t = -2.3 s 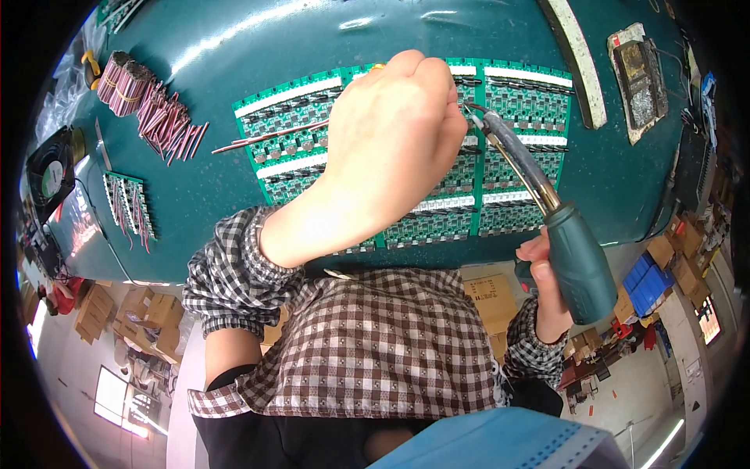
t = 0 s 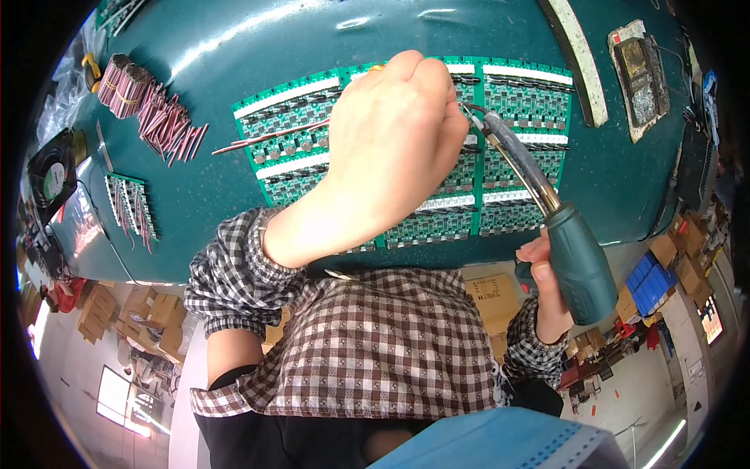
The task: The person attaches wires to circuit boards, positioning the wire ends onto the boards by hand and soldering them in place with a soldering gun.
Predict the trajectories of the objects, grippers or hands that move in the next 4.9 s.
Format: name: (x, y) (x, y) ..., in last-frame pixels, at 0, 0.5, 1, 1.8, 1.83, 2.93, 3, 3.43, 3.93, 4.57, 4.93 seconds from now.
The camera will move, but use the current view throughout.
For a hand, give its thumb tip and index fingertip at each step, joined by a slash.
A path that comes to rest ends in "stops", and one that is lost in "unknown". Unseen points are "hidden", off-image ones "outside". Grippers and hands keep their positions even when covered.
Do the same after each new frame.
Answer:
green soldering gun: (565, 225) (570, 229) (570, 229) (675, 276) (689, 300) (641, 248) (640, 245) (630, 234) (574, 237) (562, 234) (561, 235)
right hand: (538, 262)/(545, 227) (540, 265)/(547, 231) (538, 264)/(549, 227) (651, 302)/(660, 264) (655, 299)/(663, 264) (638, 267)/(620, 241) (636, 264)/(618, 241) (632, 255)/(609, 236) (537, 272)/(542, 244) (516, 269)/(547, 227) (513, 268)/(545, 228)

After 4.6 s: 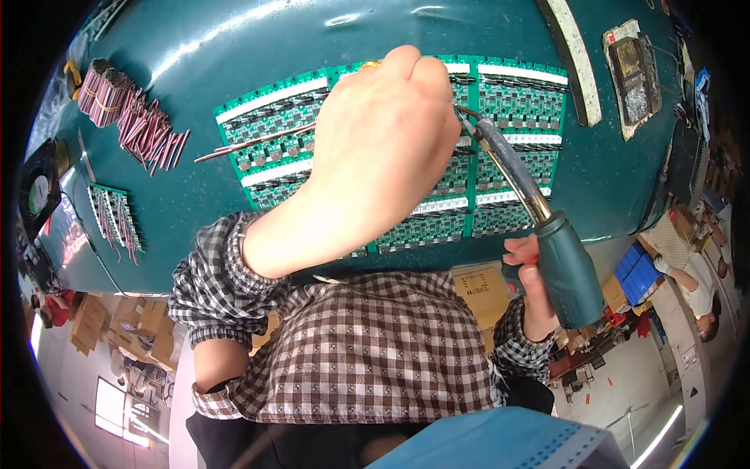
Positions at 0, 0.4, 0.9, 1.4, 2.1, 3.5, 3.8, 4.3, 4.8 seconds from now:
green soldering gun: (555, 233) (554, 235) (552, 239) (570, 237) (570, 232) (605, 230) (669, 259) (644, 250) (622, 236)
short red and white wire: hidden hidden hidden hidden hidden (438, 105) (416, 107) (426, 104) (431, 105)
left hand: (434, 108)/(434, 100) (434, 109)/(435, 100) (434, 109)/(431, 99) (433, 100)/(426, 97) (441, 96)/(436, 90) (438, 108)/(434, 103) (425, 111)/(417, 104) (431, 107)/(426, 99) (432, 106)/(425, 100)
right hand: (509, 270)/(540, 226) (507, 268)/(538, 228) (503, 271)/(522, 244) (535, 272)/(537, 241) (540, 266)/(538, 232) (610, 256)/(583, 232) (646, 245)/(653, 241) (636, 268)/(622, 243) (621, 257)/(596, 238)

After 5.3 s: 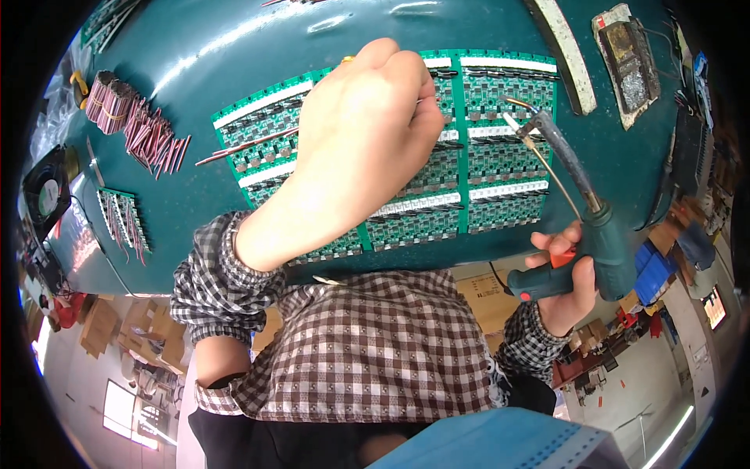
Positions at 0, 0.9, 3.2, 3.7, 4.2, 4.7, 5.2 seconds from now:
green soldering gun: (601, 225) (563, 227) (559, 229) (554, 227) (562, 230) (638, 237) (671, 325)
right hand: (591, 261)/(569, 225) (531, 265)/(530, 235) (509, 271)/(538, 227) (507, 269)/(539, 225) (513, 273)/(546, 227) (608, 265)/(614, 233) (660, 260)/(661, 230)

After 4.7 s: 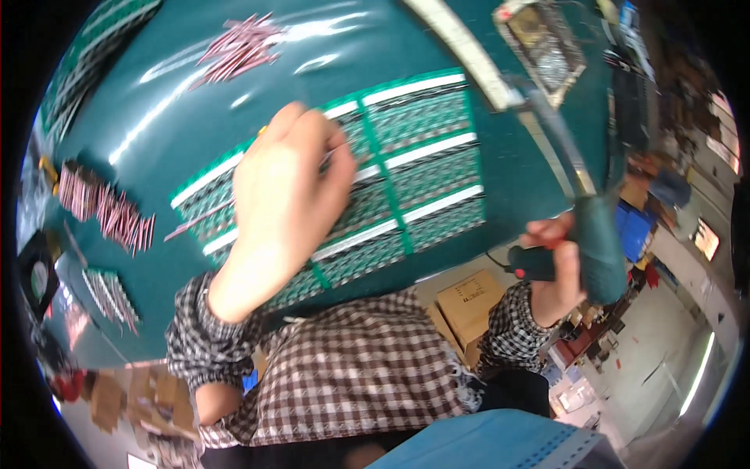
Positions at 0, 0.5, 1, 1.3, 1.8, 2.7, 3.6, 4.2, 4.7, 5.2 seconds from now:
green soldering gun: (593, 216) (652, 286) (530, 228) (504, 230) (503, 229) (512, 236) (506, 229) (502, 227) (522, 233) (506, 228)
short red and white wire: hidden hidden hidden hidden hidden hidden (358, 142) (359, 141) (331, 165) (324, 178)
left hand: (338, 150)/(331, 147) (348, 147)/(344, 140) (344, 138)/(336, 135) (344, 137)/(337, 133) (341, 137)/(336, 133) (347, 134)/(339, 131) (341, 136)/(339, 129) (342, 135)/(337, 130) (313, 169)/(315, 161) (306, 185)/(311, 176)
right hand: (566, 251)/(568, 218) (625, 228)/(620, 199) (511, 261)/(505, 226) (472, 272)/(476, 237) (472, 270)/(473, 237) (468, 279)/(482, 243) (471, 272)/(478, 236) (467, 269)/(477, 229) (488, 274)/(489, 239) (467, 273)/(478, 234)

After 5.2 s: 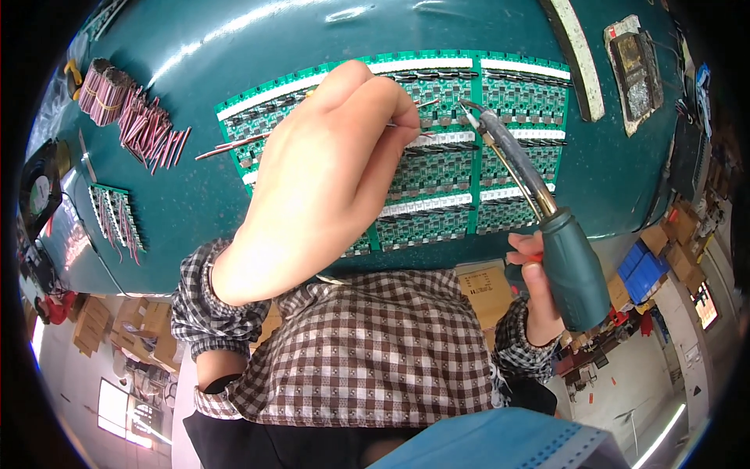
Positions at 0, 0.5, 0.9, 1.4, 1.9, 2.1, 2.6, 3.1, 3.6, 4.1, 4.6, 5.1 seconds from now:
green soldering gun: (561, 230) (570, 238) (651, 255) (667, 258) (634, 239) (631, 235) (640, 222) (625, 172) (615, 182) (630, 193) (629, 179) (630, 170)
short red and white wire: (407, 129) (405, 133) (403, 136) (396, 130) (366, 129) (355, 124) (438, 145) (487, 175) (531, 201) (504, 158) (519, 176) (533, 200)
right hand: (514, 265)/(534, 229) (526, 272)/(543, 238) (626, 277)/(633, 247) (647, 255)/(652, 237) (628, 261)/(613, 240) (628, 257)/(610, 237) (635, 251)/(615, 221) (537, 211)/(579, 154) (521, 213)/(571, 169) (539, 212)/(590, 175) (539, 202)/(584, 163) (550, 200)/(591, 156)

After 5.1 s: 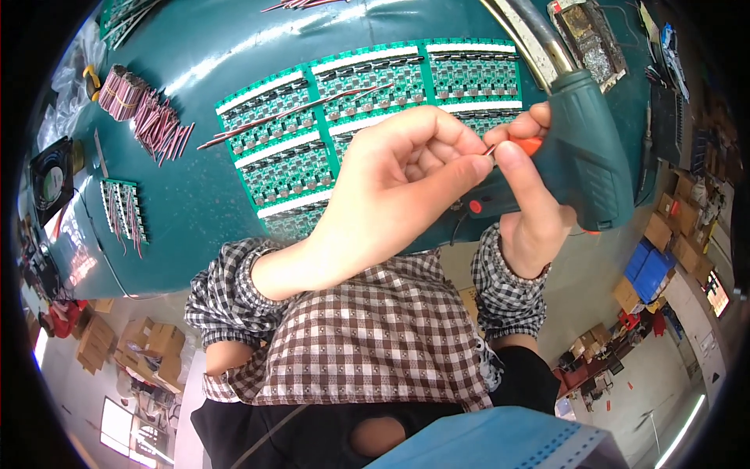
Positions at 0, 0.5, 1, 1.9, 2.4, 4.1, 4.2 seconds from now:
green soldering gun: (577, 106) (575, 105) (580, 106) (669, 198) (641, 201) (597, 193) (596, 192)
short red and white wire: (487, 154) (485, 151) (488, 149) (413, 111) (383, 117) hidden (400, 85)
left hand: (474, 171)/(474, 160) (472, 165)/(469, 161) (475, 165)/(478, 150) (409, 122)/(406, 112) (379, 122)/(378, 118) (388, 90)/(385, 83) (394, 87)/(391, 82)
right hand: (503, 149)/(537, 105) (498, 147)/(533, 105) (514, 147)/(540, 108) (652, 218)/(645, 181) (634, 223)/(616, 193) (589, 231)/(576, 185) (584, 231)/(571, 185)

